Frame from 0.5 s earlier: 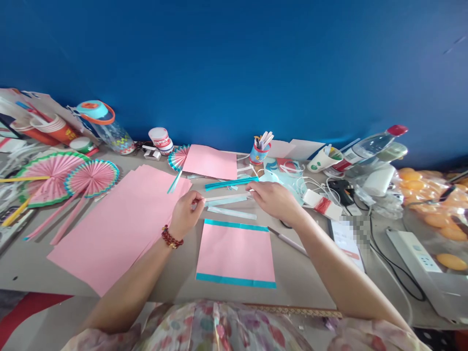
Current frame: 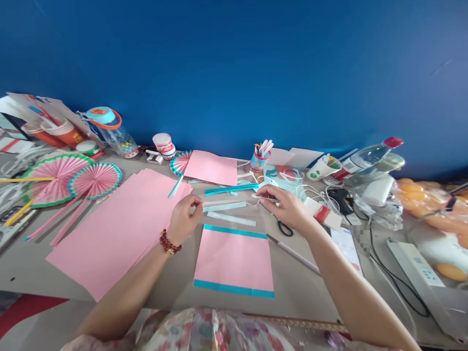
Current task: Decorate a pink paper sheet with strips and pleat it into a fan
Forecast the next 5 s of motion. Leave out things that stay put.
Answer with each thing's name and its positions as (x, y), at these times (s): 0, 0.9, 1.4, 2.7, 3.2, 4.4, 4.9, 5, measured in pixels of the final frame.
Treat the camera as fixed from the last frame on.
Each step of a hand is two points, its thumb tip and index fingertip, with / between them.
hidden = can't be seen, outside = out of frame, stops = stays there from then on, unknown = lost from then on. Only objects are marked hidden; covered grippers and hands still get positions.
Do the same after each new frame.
right hand: (262, 198)/(256, 197) (256, 198)/(254, 199) (255, 201)/(253, 202) stops

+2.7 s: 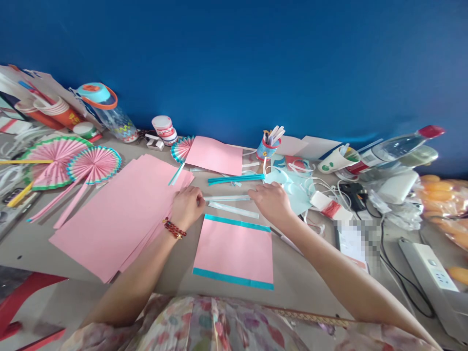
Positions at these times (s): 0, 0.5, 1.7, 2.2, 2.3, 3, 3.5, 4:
left hand: (200, 198)/(201, 200) (201, 198)/(201, 200) (198, 199)/(200, 197) (200, 199)/(207, 199) (203, 201)/(209, 200) (205, 204)/(213, 202) stops

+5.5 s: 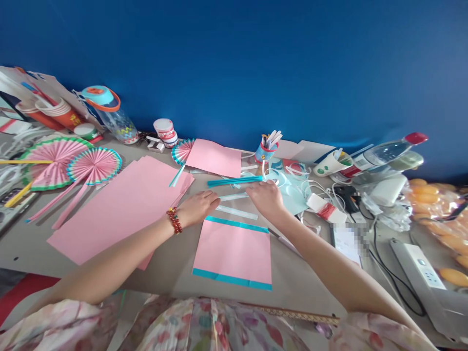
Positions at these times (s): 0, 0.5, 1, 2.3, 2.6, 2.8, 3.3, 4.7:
roll of double-sided tape: hidden hidden hidden (268, 191) (273, 192) (273, 189) (253, 198) (287, 196)
pale blue paper strip: (231, 197) (236, 196) (244, 195) (241, 194) (241, 193) (239, 192) (231, 187) (218, 185)
pale blue paper strip: (235, 212) (235, 212) (235, 212) (235, 212) (235, 212) (235, 212) (235, 212) (219, 210)
left hand: (211, 205)/(218, 204) (219, 206)/(231, 200) (228, 200)/(238, 194) (232, 202)/(240, 194) (233, 202)/(244, 186) (234, 203)/(243, 190) (240, 191)/(242, 186) (215, 199)/(223, 181)
right hand: (254, 193)/(252, 197) (254, 194)/(252, 197) (254, 194)/(253, 196) (256, 198)/(251, 196) (261, 200)/(258, 201) (275, 200)/(272, 184) (271, 197)/(265, 188) (229, 212)/(225, 208)

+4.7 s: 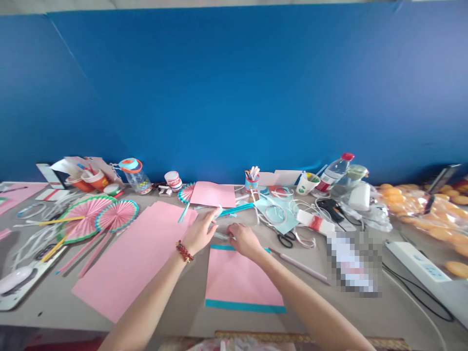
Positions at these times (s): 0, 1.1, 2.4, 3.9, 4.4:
pale blue paper strip: (222, 237) (223, 241) (235, 234) (227, 244) (227, 247)
left hand: (216, 225)/(220, 208) (215, 240)/(215, 246) (211, 234)/(212, 238) (222, 250)/(225, 257) (223, 252)/(226, 260)
right hand: (231, 237)/(227, 235) (240, 243)/(235, 241) (259, 231)/(257, 229) (235, 248)/(230, 253) (234, 253)/(229, 257)

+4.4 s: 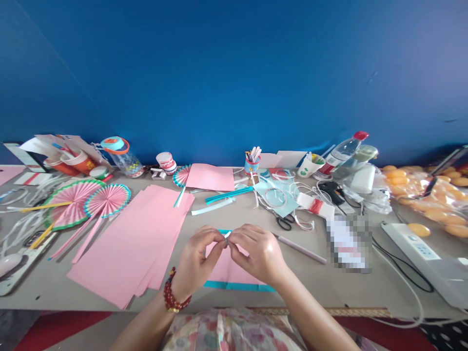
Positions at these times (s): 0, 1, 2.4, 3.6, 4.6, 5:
pale blue paper strip: (227, 235) (194, 243) (210, 240) (233, 246) (234, 233) (234, 232)
left hand: (222, 241)/(225, 249) (181, 244)/(190, 255) (200, 243)/(201, 247) (201, 241)/(200, 245) (208, 233)/(209, 235) (208, 233)/(209, 234)
right hand: (234, 241)/(228, 246) (272, 207)/(263, 206) (221, 252)/(216, 237) (263, 249)/(266, 259) (259, 237)/(260, 242) (259, 237)/(259, 242)

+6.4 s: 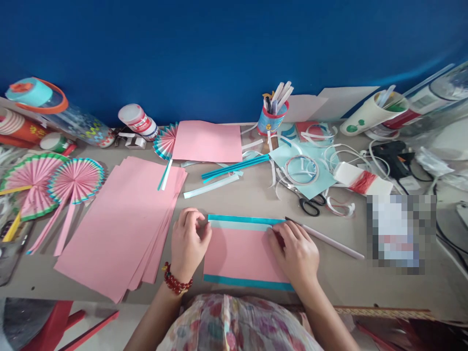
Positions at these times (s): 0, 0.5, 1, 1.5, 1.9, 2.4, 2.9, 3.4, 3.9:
left hand: (206, 223)/(204, 222) (206, 223)/(205, 221) (207, 223)/(205, 221) (207, 223)/(205, 221) (202, 224)/(205, 221) (230, 263)/(229, 227) (221, 261)/(222, 229) (201, 212)/(206, 203) (226, 185)/(226, 184)
right hand: (272, 230)/(273, 235) (273, 230)/(273, 235) (273, 229)/(273, 236) (272, 228)/(275, 237) (276, 231)/(272, 233) (263, 248)/(256, 231) (261, 259)/(264, 231) (262, 245)/(261, 229) (280, 238)/(273, 227)

